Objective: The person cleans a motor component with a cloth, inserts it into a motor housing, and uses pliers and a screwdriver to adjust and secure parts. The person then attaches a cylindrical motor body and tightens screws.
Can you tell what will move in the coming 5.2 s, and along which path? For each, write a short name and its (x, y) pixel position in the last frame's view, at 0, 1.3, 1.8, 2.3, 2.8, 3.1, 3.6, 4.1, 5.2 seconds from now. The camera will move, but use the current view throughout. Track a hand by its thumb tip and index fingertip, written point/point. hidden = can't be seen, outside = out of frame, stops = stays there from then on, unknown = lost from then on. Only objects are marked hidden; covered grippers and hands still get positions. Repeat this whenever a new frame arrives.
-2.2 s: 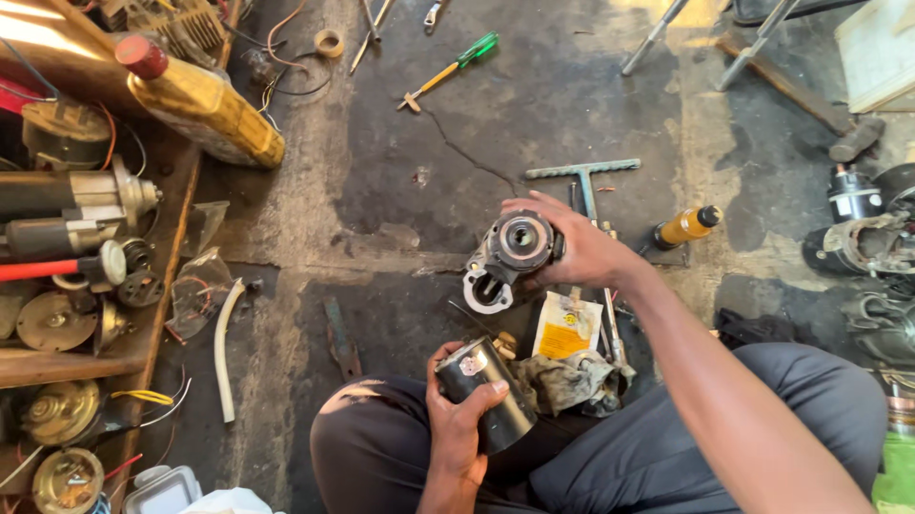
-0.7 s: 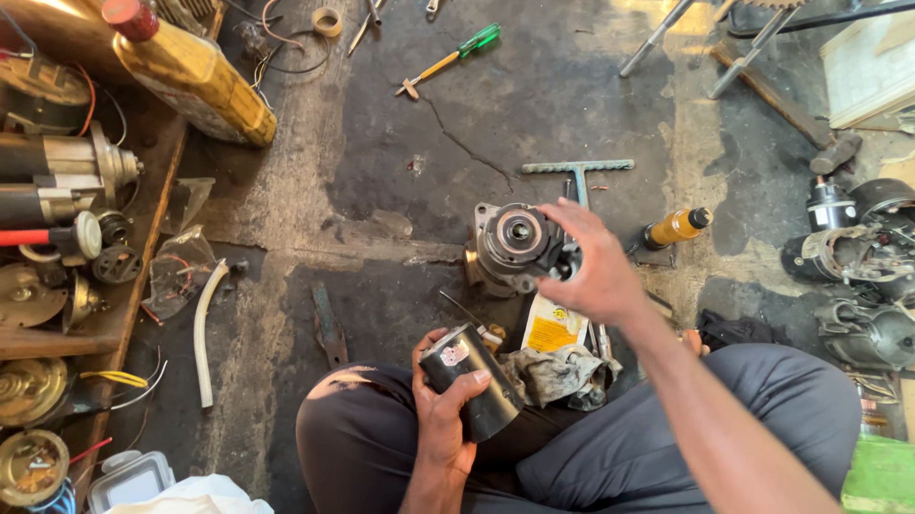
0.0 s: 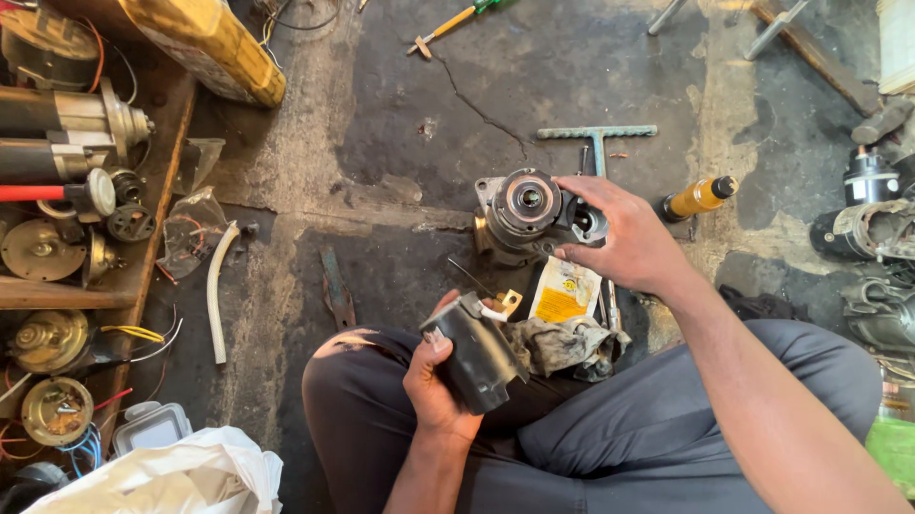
black cylindrical motor body with silver end cap: (475, 354) (455, 201) (529, 243) (529, 287) (493, 157) (534, 161) (550, 157) (555, 170) (559, 178)
grey metal starter drive housing: (532, 214) (530, 219) (530, 219) (530, 219) (530, 219) (530, 219) (530, 219) (553, 225) (611, 196)
left hand: (444, 346)/(457, 292) (408, 167)/(446, 143) (493, 215)/(486, 199) (508, 261)/(490, 234) (498, 180)/(453, 109) (536, 190)/(508, 127) (564, 190)/(552, 128) (574, 206)/(560, 142) (581, 217)/(562, 144)
right hand: (557, 258)/(558, 177) (578, 250)/(602, 164) (556, 310)/(569, 206) (548, 347)/(566, 261) (605, 229)/(647, 155) (597, 220)/(632, 154) (601, 216)/(629, 156) (583, 244)/(603, 166) (585, 230)/(637, 125)

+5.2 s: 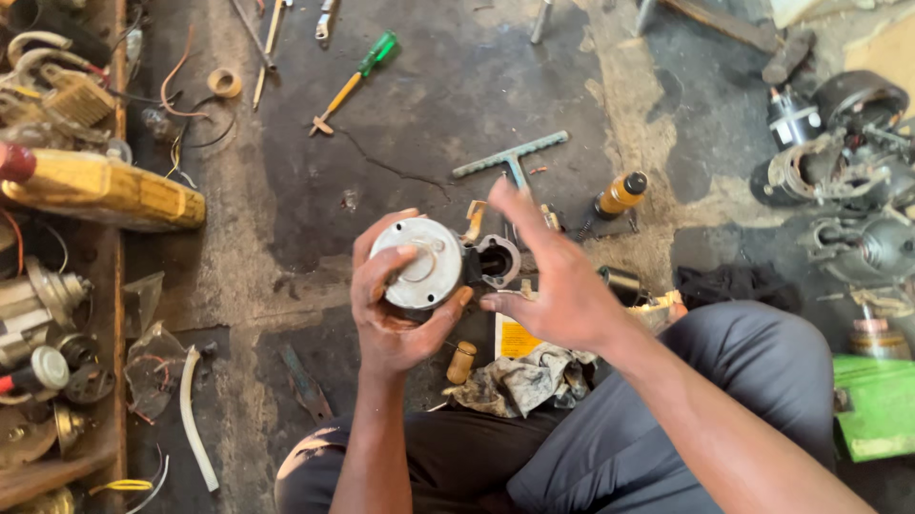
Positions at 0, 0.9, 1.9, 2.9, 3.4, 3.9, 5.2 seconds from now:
black cylindrical motor body with silver end cap: (425, 267) (427, 278) (420, 279) (418, 273) (438, 259) (379, 241) (305, 262)
grey metal starter drive housing: (489, 263) (454, 304) (503, 273) (490, 274) (500, 263) (493, 243) (477, 261)
left hand: (467, 291)/(408, 242) (466, 304)/(420, 244) (466, 317)/(412, 241) (456, 323)/(385, 230) (474, 294)/(412, 241) (442, 283)/(403, 232) (399, 297)/(356, 259)
right hand: (477, 300)/(490, 189) (443, 325)/(368, 269) (397, 347)/(329, 263) (424, 352)/(389, 242) (484, 316)/(466, 243) (490, 295)/(482, 222) (463, 336)/(450, 304)

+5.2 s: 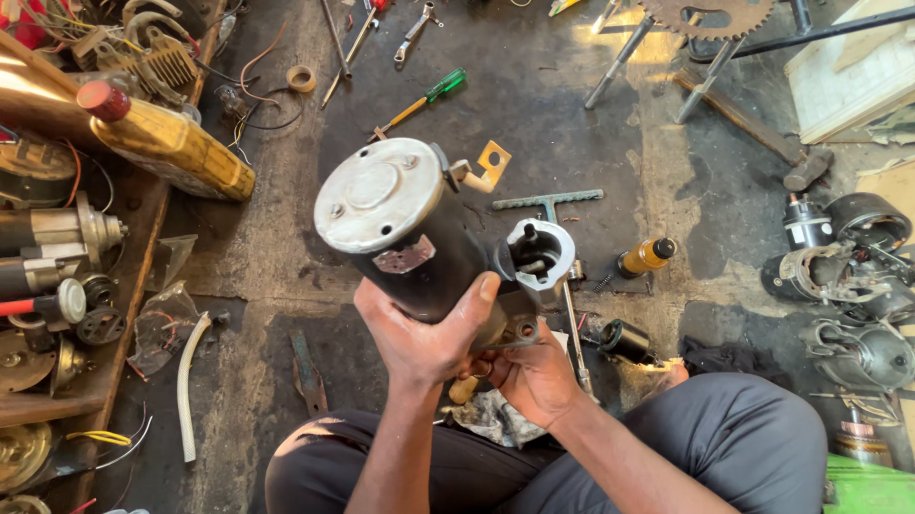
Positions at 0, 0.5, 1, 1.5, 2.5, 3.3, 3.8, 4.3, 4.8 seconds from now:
black cylindrical motor body with silver end cap: (407, 233) (428, 252) (489, 246) (529, 246) (512, 251) (507, 275) (493, 278) (488, 277) (485, 272)
grey metal starter drive housing: (520, 278) (538, 295) (562, 295) (583, 298) (560, 315) (558, 277) (534, 278) (530, 280) (485, 315)
left hand: (487, 280)/(449, 241) (503, 316)/(459, 264) (538, 304)/(500, 244) (543, 338)/(510, 263) (548, 360)/(443, 202) (513, 320)/(477, 262) (510, 335)/(472, 262) (511, 324)/(471, 260) (503, 328)/(443, 217)
right hand: (499, 344)/(489, 313) (520, 322)/(493, 321) (563, 239)/(548, 244) (623, 229)/(605, 241) (585, 220)/(569, 236) (577, 231)/(542, 233) (556, 248)/(527, 249) (550, 235)/(524, 243) (614, 209)/(593, 225)

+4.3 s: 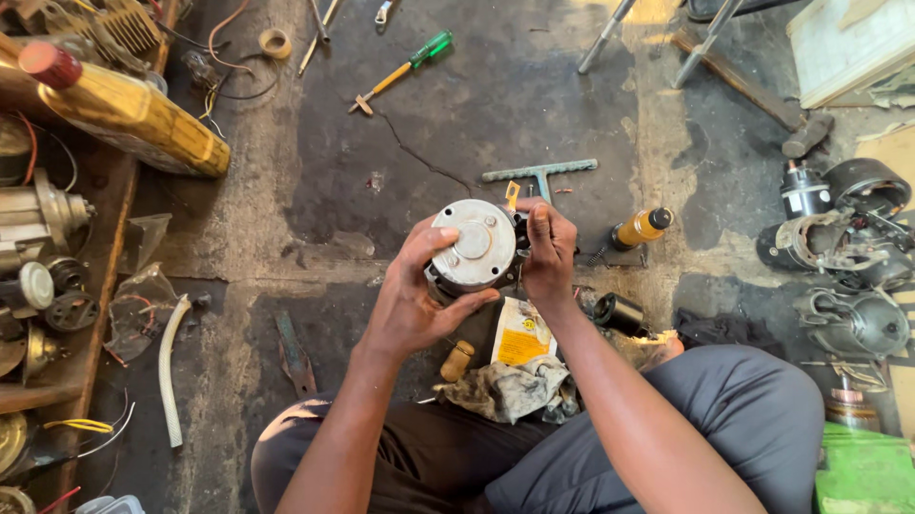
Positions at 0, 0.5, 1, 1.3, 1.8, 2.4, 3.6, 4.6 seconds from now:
grey metal starter drive housing: (518, 254) (472, 291) stops
dirty grey cloth rag: (509, 391) (509, 391) (509, 391) (509, 391) (536, 398) (537, 415) (505, 384) (541, 421)
long steel through bolt: hidden hidden hidden hidden (615, 349) (617, 344) (554, 411) (531, 365)
left hand: (497, 299)/(453, 233) (488, 304)/(424, 189) (491, 317)/(468, 219) (455, 314)/(410, 280) (527, 390)/(516, 382) (551, 409)/(544, 368) (514, 371)/(501, 339) (542, 393)/(543, 391)
right hand: (537, 207)/(511, 216) (604, 179)/(582, 196) (527, 236)/(545, 236) (549, 225)/(547, 233) (631, 349)/(626, 347) (615, 359)/(618, 347) (573, 446)/(563, 453) (571, 436)/(560, 441)

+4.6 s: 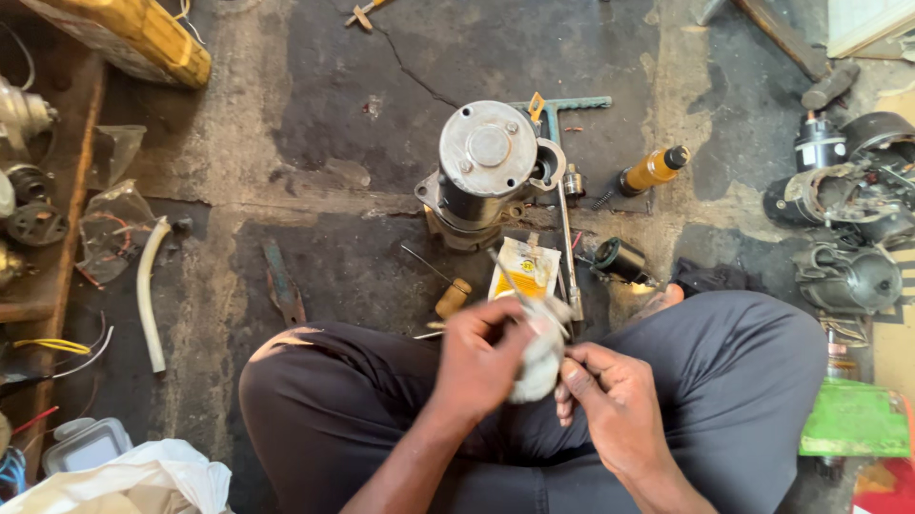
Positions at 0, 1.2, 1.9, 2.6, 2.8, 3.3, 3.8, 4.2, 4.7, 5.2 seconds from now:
dirty grey cloth rag: (538, 350) (426, 293) (456, 305) (456, 305) (456, 305) (456, 305) (456, 305) (456, 305) (456, 305) (443, 288)
long steel through bolt: (526, 303) (598, 360) (603, 250) (591, 175) (549, 176) (525, 183) stops
left hand: (540, 323)/(540, 322) (458, 313)/(442, 294) (531, 218)/(488, 104) (538, 208)/(527, 165) (535, 219)/(493, 106) (523, 220)/(469, 100) (526, 214)/(481, 120) (533, 214)/(474, 102) (502, 259)/(454, 125) (426, 270)/(399, 246)
right hand: (564, 368)/(552, 373) (607, 367)/(596, 360) (681, 302)/(685, 283) (682, 176)/(670, 118) (582, 173)/(546, 142) (499, 41)/outside (436, 91)/(441, 25) (663, 49)/(642, 50) (547, 135)/(561, 134) (590, 121)/(595, 133)

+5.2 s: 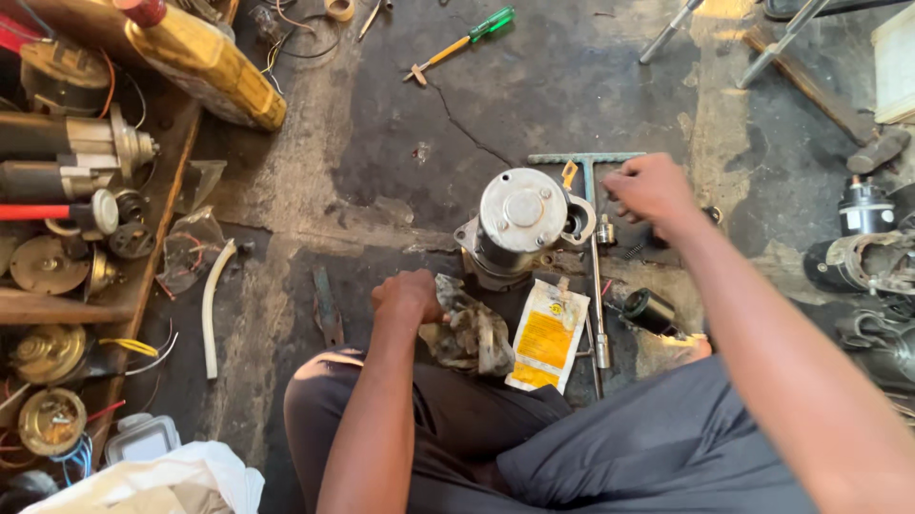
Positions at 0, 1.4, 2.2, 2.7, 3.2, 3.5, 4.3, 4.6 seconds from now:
dirty grey cloth rag: (463, 331) (527, 373) (502, 350) stops
long steel through bolt: (606, 196) (608, 328) (585, 161) (574, 147) (513, 178) (508, 183) (504, 185) (516, 166)
left hand: (448, 313)/(424, 289) (522, 351)/(514, 355) (548, 271)/(504, 173) (551, 276)/(504, 172) (549, 275)/(505, 172) (549, 276)/(506, 171) (555, 276)/(511, 178) (553, 293)/(502, 170)
right hand: (607, 182)/(612, 193) (672, 307)/(664, 298) (643, 138)/(637, 126) (615, 109)/(607, 105) (496, 191)/(504, 165) (477, 109)/(475, 60) (508, 193)/(495, 174) (524, 194)/(534, 165)

